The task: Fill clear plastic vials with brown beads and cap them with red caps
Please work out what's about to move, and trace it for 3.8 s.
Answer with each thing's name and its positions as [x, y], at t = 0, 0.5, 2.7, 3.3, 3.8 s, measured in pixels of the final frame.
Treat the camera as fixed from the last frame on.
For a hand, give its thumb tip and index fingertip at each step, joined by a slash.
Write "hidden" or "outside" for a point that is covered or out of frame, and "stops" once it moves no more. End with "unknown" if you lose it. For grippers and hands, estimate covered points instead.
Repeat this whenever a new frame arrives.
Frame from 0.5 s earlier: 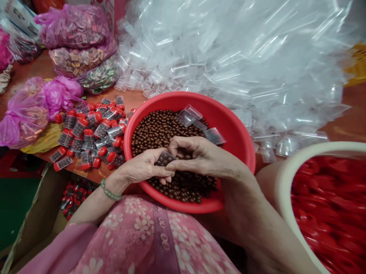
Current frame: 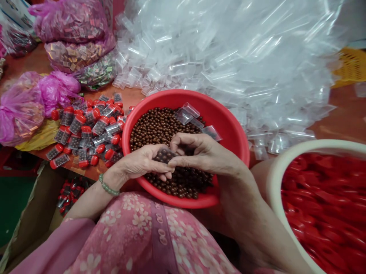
clear plastic vial: [165, 157] [164, 162] [177, 150] [169, 145] [167, 143]
left hand: [176, 171]/[173, 161] [164, 163]/[174, 163] [191, 158]/[187, 148] [175, 157]/[180, 144] [175, 151]/[176, 146]
right hand: [166, 164]/[178, 158] [174, 167]/[178, 159] [283, 183]/[280, 181] [271, 178]/[267, 173] [294, 176]/[307, 170]

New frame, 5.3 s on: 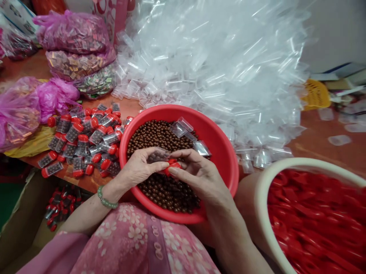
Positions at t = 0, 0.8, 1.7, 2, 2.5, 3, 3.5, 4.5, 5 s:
red cap: [172, 166] [178, 154] [175, 155] [178, 145] [168, 151] [167, 149] [167, 148] [167, 149] [168, 152]
left hand: [173, 166]/[172, 159] [176, 168]/[167, 171] [165, 150]/[169, 169] [170, 165]/[174, 165] [170, 165]/[171, 165] [171, 164]/[177, 160] [169, 162]/[170, 164] [167, 163]/[167, 165] [169, 167]/[168, 168]
right hand: [168, 168]/[171, 158] [176, 157]/[181, 149] [175, 159]/[179, 151] [178, 150]/[181, 140] [168, 151]/[174, 150] [169, 151]/[175, 151] [169, 151]/[175, 150] [169, 152]/[166, 140] [167, 156]/[166, 147]

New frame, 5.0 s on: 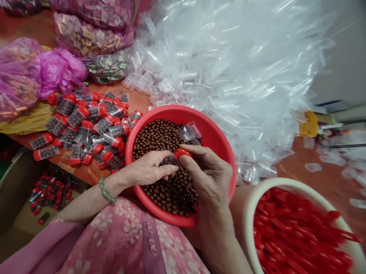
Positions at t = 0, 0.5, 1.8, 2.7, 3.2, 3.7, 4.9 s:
clear plastic vial: [170, 162] [169, 162] [182, 156] [159, 177] [92, 112] hidden [96, 113]
red cap: [182, 154] [180, 156] [195, 144] [165, 162] [102, 109] hidden [105, 110]
clear plastic vial: [190, 132] [190, 132] [190, 132] [190, 132] [190, 132] [191, 125] [163, 160]
left hand: [179, 169]/[177, 170] [187, 169]/[177, 171] [170, 135]/[184, 158] unknown
right hand: [180, 158]/[181, 148] [174, 164]/[182, 148] [159, 163]/[191, 135] [146, 178]/[166, 148] [188, 154]/[189, 145] [183, 131]/[189, 128] [163, 159]/[167, 158]

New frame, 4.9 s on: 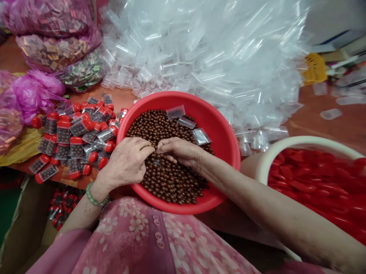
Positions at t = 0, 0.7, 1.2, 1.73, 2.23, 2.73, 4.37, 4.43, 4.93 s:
clear plastic vial: [157, 155] [156, 152] [164, 153] [156, 145] [157, 147] [158, 156] [161, 160] [161, 158] [211, 153]
left hand: [143, 160]/[154, 152] [162, 154]/[165, 149] [170, 157]/[172, 151] [169, 155]/[168, 142] [169, 156]/[165, 142] [173, 173]/[167, 156] [170, 162]/[166, 157] [169, 163]/[166, 157] [222, 168]/[219, 162]
right hand: [157, 153]/[161, 152] [161, 152]/[161, 150] [161, 144]/[159, 148] [162, 143]/[158, 148] [165, 142]/[158, 139] [167, 158]/[161, 142] [298, 182]/[321, 180] [296, 182]/[315, 179] unknown

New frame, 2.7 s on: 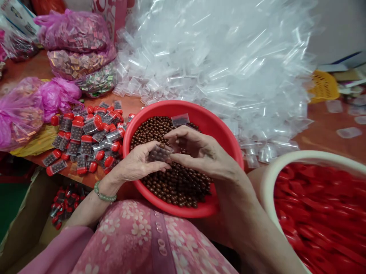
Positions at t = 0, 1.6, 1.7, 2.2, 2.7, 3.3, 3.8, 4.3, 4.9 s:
clear plastic vial: [161, 154] [161, 159] [161, 158] [209, 156] [205, 133] [192, 130] [174, 143] [171, 148] [164, 149]
handful of red caps: hidden hidden hidden hidden outside [224, 137] [190, 138] stops
handful of red caps: hidden hidden hidden hidden hidden hidden hidden [299, 188] outside
left hand: [174, 170]/[170, 156] [172, 162]/[169, 157] [172, 162]/[169, 158] [223, 171]/[221, 166] [218, 144]/[212, 137] [201, 143]/[196, 140] [179, 157]/[180, 155] [182, 163]/[175, 159] [179, 157]/[171, 155]
right hand: [169, 156]/[164, 142] [312, 200]/[340, 201] [310, 200]/[332, 199] unknown

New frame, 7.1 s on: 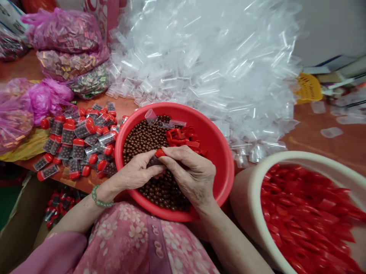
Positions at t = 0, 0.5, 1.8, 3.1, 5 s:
clear plastic vial: [156, 161] [152, 161] [157, 166] [151, 173] hidden
red cap: [160, 154] [155, 155] [161, 157] [149, 156] hidden
left hand: [168, 168]/[173, 165] [165, 166]/[167, 166] [166, 159]/[165, 168] [162, 162]/[167, 160] [135, 207]/[146, 171]
right hand: [162, 158]/[158, 155] [159, 168]/[153, 155] [158, 164]/[163, 142] [142, 171]/[142, 146] [162, 131]/[159, 127]

